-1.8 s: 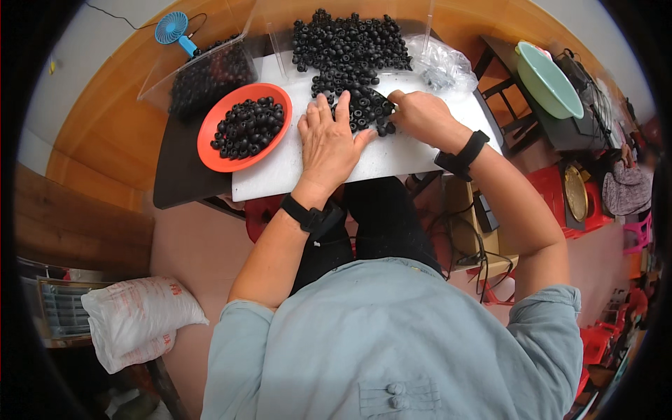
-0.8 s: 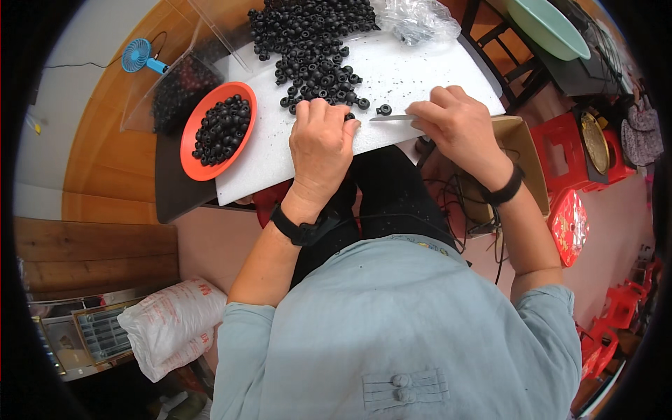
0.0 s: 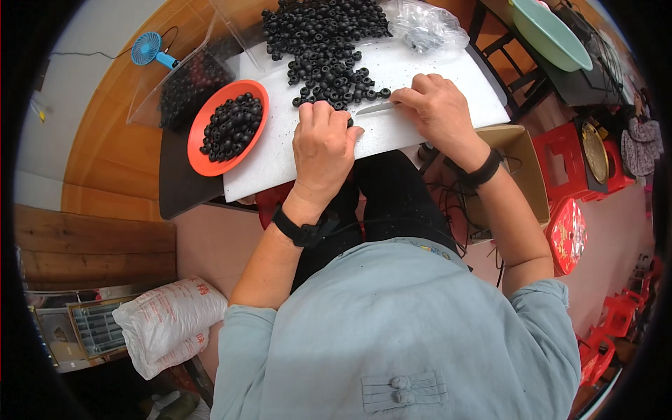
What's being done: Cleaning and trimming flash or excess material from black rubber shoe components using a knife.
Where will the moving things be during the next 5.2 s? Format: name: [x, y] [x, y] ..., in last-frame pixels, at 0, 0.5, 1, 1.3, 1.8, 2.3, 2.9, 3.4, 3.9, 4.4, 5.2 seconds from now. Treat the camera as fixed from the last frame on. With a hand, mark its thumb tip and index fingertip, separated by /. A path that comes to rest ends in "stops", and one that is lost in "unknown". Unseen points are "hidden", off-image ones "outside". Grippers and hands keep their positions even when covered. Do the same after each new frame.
small knife: [386, 106] [395, 111] [376, 108] [367, 122] [365, 122] [365, 124] [367, 123] [372, 124] [378, 120] [414, 97] [405, 96]
black rubber piece: [350, 122] [335, 125] [329, 122] [335, 124] [339, 124] [340, 127] [342, 125] [343, 126] [307, 124] hidden hidden
left hand: [349, 125]/[348, 117] [333, 128]/[332, 118] [324, 124]/[333, 109] [329, 124]/[341, 109] [334, 126]/[346, 110] [336, 128]/[348, 111] [339, 127]/[349, 111] [339, 128]/[350, 113] [302, 126]/[311, 108] [340, 102]/[346, 91] [317, 138]/[322, 121]
right hand: [403, 104]/[400, 99] [412, 110]/[410, 107] [390, 113]/[382, 110] [373, 122]/[388, 126] [370, 123]/[388, 130] [372, 125]/[387, 132] [373, 126]/[389, 135] [381, 125]/[391, 135] [387, 122]/[392, 132] [421, 104]/[418, 120] [414, 105]/[412, 114]

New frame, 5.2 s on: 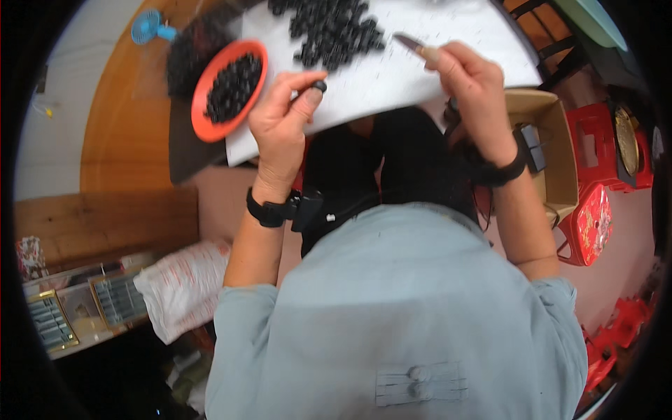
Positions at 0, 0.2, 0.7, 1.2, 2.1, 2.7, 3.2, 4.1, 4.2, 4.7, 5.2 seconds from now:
small knife: [418, 47] [396, 62] [371, 64] [373, 67] [370, 78] [373, 79] [370, 84] [398, 75] [396, 74] [398, 76] [405, 80]
black rubber piece: [318, 86] [283, 121] [331, 77] [342, 72] [343, 81] [344, 82] [343, 81] [257, 65] hidden hidden hidden
left hand: [318, 95]/[323, 76] [285, 127]/[288, 107] [324, 82]/[336, 65] [334, 75]/[349, 56] [339, 79]/[353, 62] [341, 84]/[355, 64] [343, 83]/[356, 68] [262, 73]/[265, 57] [247, 76]/[248, 63] [198, 120]/[196, 118] [206, 125]/[207, 113]
right hand: [428, 56]/[427, 67] [408, 68]/[406, 75] [381, 66]/[387, 75] [382, 66]/[398, 80] [375, 79]/[399, 90] [380, 78]/[402, 91] [379, 83]/[403, 92] [409, 77]/[410, 92] [407, 77]/[408, 92] [408, 76]/[411, 93] [412, 80]/[415, 97]

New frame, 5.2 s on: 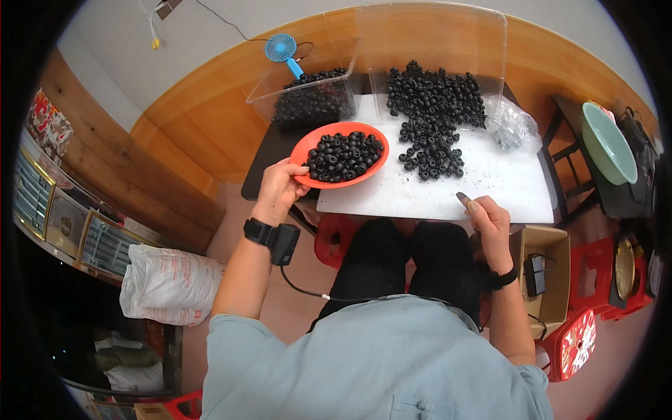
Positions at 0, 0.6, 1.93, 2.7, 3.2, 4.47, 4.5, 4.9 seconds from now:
small knife: [466, 202] [465, 210] [487, 177] [463, 138] [459, 149] [499, 199] [490, 199] [443, 184]
orange plastic plate: [339, 154] [258, 64] [344, 146] stops
left hand: [302, 166]/[305, 156] [238, 57]/[237, 56] [299, 156]/[289, 138] [440, 145]/[408, 120] [449, 151]/[428, 125] [412, 183]/[417, 177] [407, 184]/[412, 178] [403, 185]/[405, 179]
right hand: [471, 203]/[468, 215] [470, 211]/[467, 221] [496, 188]/[498, 184] [467, 151]/[473, 149] [467, 160]/[470, 155] [510, 211]/[511, 208] [501, 210]/[504, 207] [460, 188]/[461, 186]

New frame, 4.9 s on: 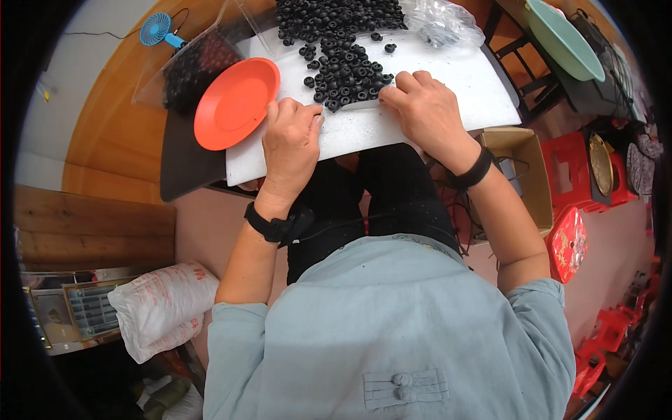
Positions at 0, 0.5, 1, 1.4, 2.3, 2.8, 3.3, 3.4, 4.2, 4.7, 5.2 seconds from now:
small knife: [368, 104] [369, 107] [389, 88] [375, 102] [374, 111] [374, 113] [411, 99] [416, 104] [409, 109] [379, 105] [394, 92]
black rubber piece: [318, 114] [311, 116] [339, 110] [349, 108] [356, 109] [357, 109] [325, 96] [280, 87] [235, 96] stops
black rubber piece: hidden hidden hidden hidden hidden hidden [333, 103] [333, 103] [332, 108] [349, 110] [350, 104]
left hand: [318, 120]/[318, 113] [313, 121]/[315, 111] [332, 109]/[343, 97] [337, 109]/[349, 95] [343, 113]/[357, 96] [345, 114]/[359, 100] [311, 102]/[318, 85] [270, 93]/[277, 78] [327, 113]/[332, 104] [345, 111]/[354, 101] [347, 105]/[357, 93]
right hand: [390, 103]/[391, 101] [388, 100]/[387, 96] [404, 96]/[403, 93] [377, 108]/[393, 112] [378, 113]/[401, 123] [377, 116]/[402, 124] [413, 107]/[412, 120] [422, 107]/[416, 123] [418, 112]/[411, 124] [386, 109]/[407, 115] [399, 100]/[416, 105]

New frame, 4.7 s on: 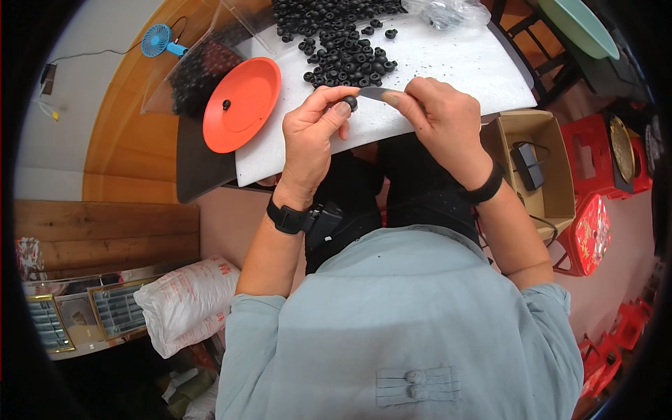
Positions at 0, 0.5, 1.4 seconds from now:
small knife: [382, 94] [397, 81] [379, 98]
right hand: [390, 98]/[413, 104] [402, 88]/[422, 92] [386, 101]/[402, 109]

